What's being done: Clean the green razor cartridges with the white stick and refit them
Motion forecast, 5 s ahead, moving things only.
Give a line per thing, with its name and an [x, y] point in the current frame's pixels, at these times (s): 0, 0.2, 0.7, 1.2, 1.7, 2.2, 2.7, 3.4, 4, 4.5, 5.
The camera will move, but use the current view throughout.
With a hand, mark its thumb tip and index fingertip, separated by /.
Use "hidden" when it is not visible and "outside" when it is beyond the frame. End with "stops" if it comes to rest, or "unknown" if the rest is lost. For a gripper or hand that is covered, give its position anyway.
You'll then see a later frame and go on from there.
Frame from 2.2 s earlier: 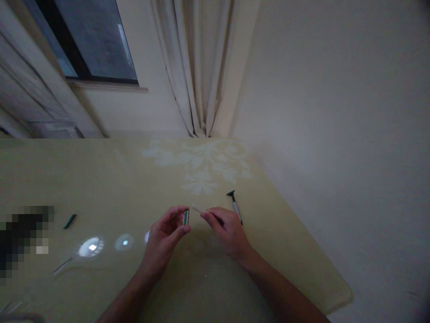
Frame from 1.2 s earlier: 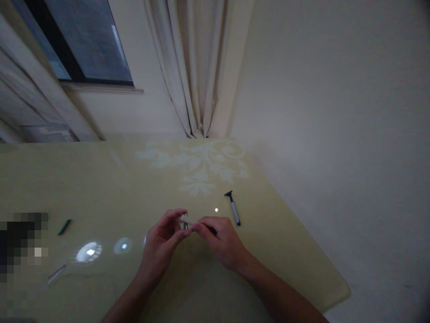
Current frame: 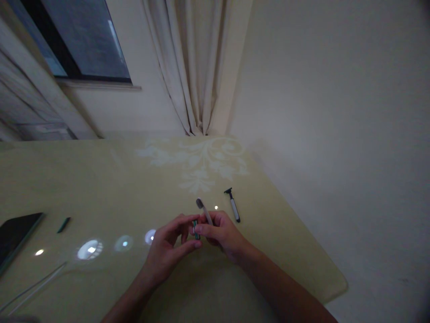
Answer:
green razor cartridge: [196, 230] [197, 231] [190, 223] [188, 220] [185, 218] [185, 220] [184, 219] [186, 220] stops
white stick-like toothbrush: [209, 218] [209, 219] [205, 220] [204, 218] [202, 225] [203, 219] [201, 226] [203, 219] [205, 218] [203, 223] [206, 216]
left hand: [200, 240]/[199, 218] [200, 240]/[200, 217] [194, 229]/[193, 212] [191, 227]/[190, 209] [188, 224]/[188, 207] [188, 223]/[187, 208] [189, 223]/[187, 208] [189, 224]/[189, 208] stops
right hand: [194, 229]/[199, 232] [192, 229]/[197, 233] [198, 216]/[196, 230] [200, 214]/[196, 224] [197, 220]/[192, 231] [198, 218]/[193, 228] [197, 222]/[191, 233] [198, 216]/[193, 227] [200, 215]/[197, 226] [198, 219]/[203, 233] [201, 216]/[208, 231]

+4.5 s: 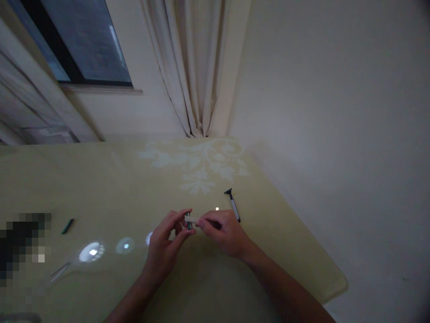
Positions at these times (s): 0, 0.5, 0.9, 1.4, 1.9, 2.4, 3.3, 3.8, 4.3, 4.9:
white stick-like toothbrush: [204, 223] [206, 216] [207, 218] [205, 223] [206, 219] [206, 220] [206, 219] [207, 215] [205, 223] [206, 227]
right hand: [198, 219]/[203, 233] [202, 216]/[209, 231] [202, 217]/[208, 232] [201, 219]/[208, 234] [204, 218]/[207, 231] [202, 219]/[206, 232] [201, 218]/[200, 227] [203, 213]/[202, 222] [200, 220]/[200, 230] [199, 223]/[200, 234]

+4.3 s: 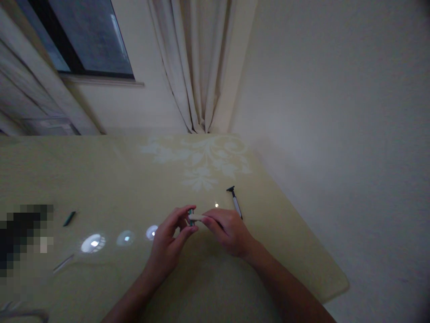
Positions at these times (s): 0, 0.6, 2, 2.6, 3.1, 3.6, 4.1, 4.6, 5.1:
green razor cartridge: [191, 217] [190, 216] [223, 197] [225, 200] [225, 200] [206, 203] [185, 207] [161, 210] [151, 213]
white stick-like toothbrush: [208, 220] [208, 225] [245, 205] [244, 205] [245, 206] [231, 209] [194, 214] [172, 212] [171, 212]
left hand: [193, 222]/[194, 206] [192, 221]/[192, 206] [226, 201]/[220, 192] [220, 204]/[218, 192] [190, 233]/[188, 241] [178, 229]/[177, 240] [176, 219]/[174, 210] [163, 215]/[165, 204] [154, 213]/[155, 205]
right hand: [202, 218]/[201, 227] [201, 221]/[202, 231] [237, 189]/[238, 192] [236, 191]/[239, 192] [246, 185]/[247, 191] [225, 199]/[226, 197] [187, 206]/[189, 207] [168, 208]/[166, 205] [169, 211]/[164, 201]

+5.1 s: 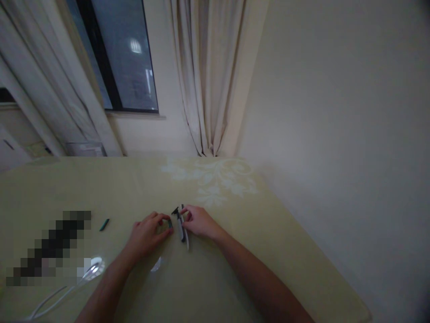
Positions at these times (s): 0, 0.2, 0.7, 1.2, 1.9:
white stick-like toothbrush: [185, 227] [187, 227] [189, 225] [188, 226] [189, 219]
black and silver razor handle: [179, 224] [179, 224] [179, 225] [177, 223] [209, 232]
left hand: [170, 226]/[171, 220] [177, 224]/[175, 223] [181, 234]/[177, 235] [178, 229]/[172, 239] [208, 245]/[206, 249]
right hand: [183, 226]/[179, 216] [185, 225]/[180, 214] [185, 223]/[183, 214] [186, 223]/[183, 217] [212, 229]/[202, 238]

